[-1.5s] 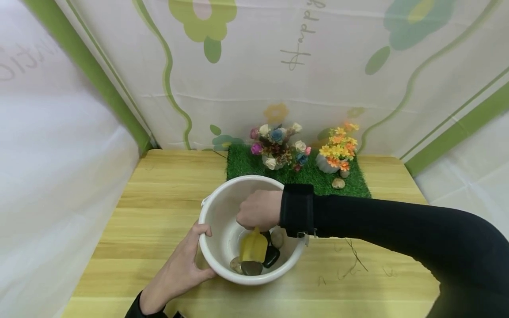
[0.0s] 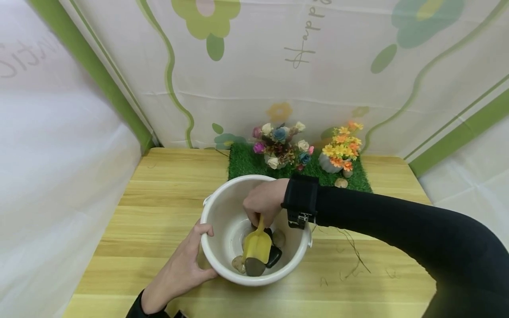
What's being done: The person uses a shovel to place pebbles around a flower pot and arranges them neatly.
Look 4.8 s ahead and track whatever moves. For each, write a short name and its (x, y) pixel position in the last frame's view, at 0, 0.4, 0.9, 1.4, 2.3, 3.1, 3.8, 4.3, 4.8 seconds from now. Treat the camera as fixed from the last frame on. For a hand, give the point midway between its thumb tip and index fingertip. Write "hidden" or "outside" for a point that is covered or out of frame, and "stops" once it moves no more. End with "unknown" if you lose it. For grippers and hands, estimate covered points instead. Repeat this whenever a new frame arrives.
yellow plastic shovel: (258, 240) (257, 246) (256, 247) (255, 244) (252, 236) (255, 227) (295, 193) (339, 174) (353, 181)
flat gray-brown pebble: (254, 267) (251, 271) (252, 271) (247, 269) (239, 261) (234, 248) (267, 202) (310, 175) (330, 176)
right hand: (266, 223) (263, 233) (263, 236) (260, 231) (262, 224) (270, 214) (316, 185) (364, 172) (378, 183)

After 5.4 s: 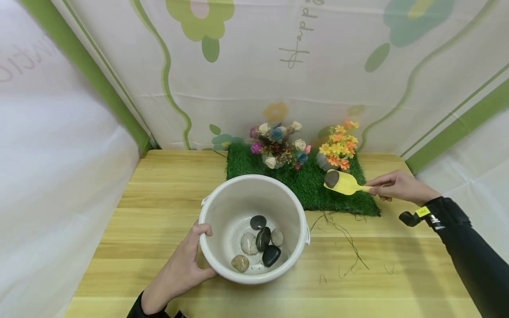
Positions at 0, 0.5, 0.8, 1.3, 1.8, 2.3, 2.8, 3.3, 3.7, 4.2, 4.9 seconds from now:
yellow plastic shovel: (352, 185) (352, 185) (351, 186) (348, 184) (354, 183) (359, 185) (347, 173) (327, 170) (304, 173) (274, 187) (260, 207)
right hand: (374, 190) (371, 189) (368, 188) (364, 185) (371, 185) (384, 188) (376, 177) (353, 173) (329, 173) (297, 182) (275, 201)

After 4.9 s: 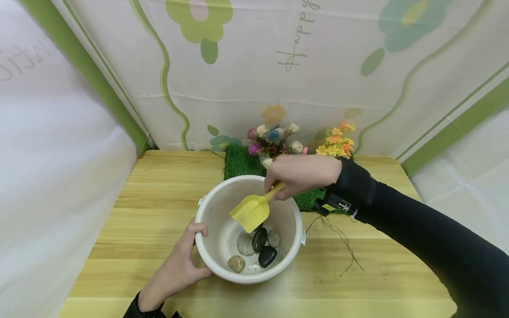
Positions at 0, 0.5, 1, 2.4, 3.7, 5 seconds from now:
yellow plastic shovel: (257, 207) (253, 224) (248, 238) (242, 245) (242, 241) (250, 221)
tan speckled pebble: (236, 263) (236, 263) (236, 263) (232, 264) (229, 260) (228, 239)
right hand: (272, 201) (266, 212) (258, 222) (255, 232) (254, 225) (272, 204)

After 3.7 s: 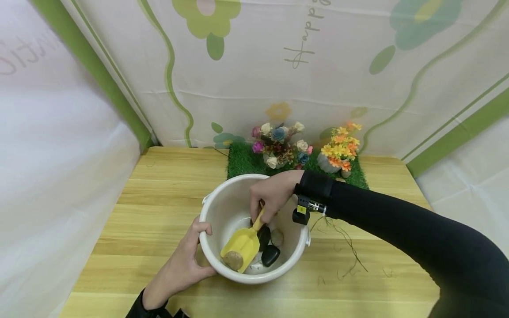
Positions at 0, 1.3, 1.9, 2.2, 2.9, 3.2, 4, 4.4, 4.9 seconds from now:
yellow plastic shovel: (247, 240) (256, 221) (292, 189) (308, 177) (329, 170) (330, 178) (335, 183) stops
tan speckled pebble: (233, 260) (234, 239) (265, 198) (280, 181) (306, 167) (307, 175) (315, 180) (315, 179) (312, 181)
right hand: (259, 225) (278, 204) (316, 179) (333, 171) (356, 171) (354, 179) (358, 186) (356, 185) (354, 184)

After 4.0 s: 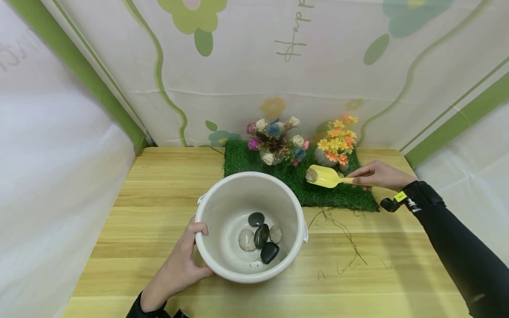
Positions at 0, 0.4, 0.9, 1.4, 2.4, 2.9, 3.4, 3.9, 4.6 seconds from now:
yellow plastic shovel: (332, 178) (332, 178) (332, 178) (340, 178) (332, 168) (304, 165) (272, 182) (254, 202) (255, 223)
right hand: (356, 181) (354, 179) (352, 179) (362, 180) (361, 172) (330, 165) (293, 176) (272, 194) (263, 206)

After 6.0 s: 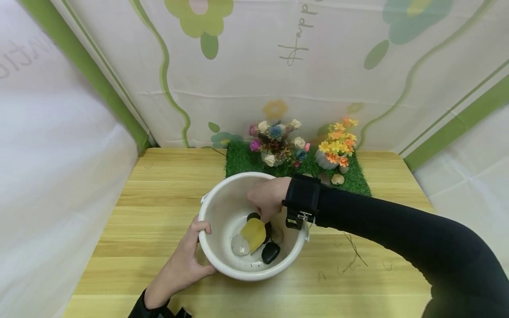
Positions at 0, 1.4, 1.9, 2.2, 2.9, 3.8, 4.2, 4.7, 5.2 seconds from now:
yellow plastic shovel: (255, 231) (243, 240) (243, 240) (244, 238) (246, 235) (249, 221) (261, 201) (296, 169) (314, 172)
smooth off-white pebble: (240, 245) (232, 252) (231, 253) (230, 252) (231, 251) (227, 236) (237, 211) (272, 169) (294, 168)
right hand: (267, 214) (258, 229) (257, 229) (256, 230) (257, 225) (266, 208) (281, 191) (320, 169) (338, 173)

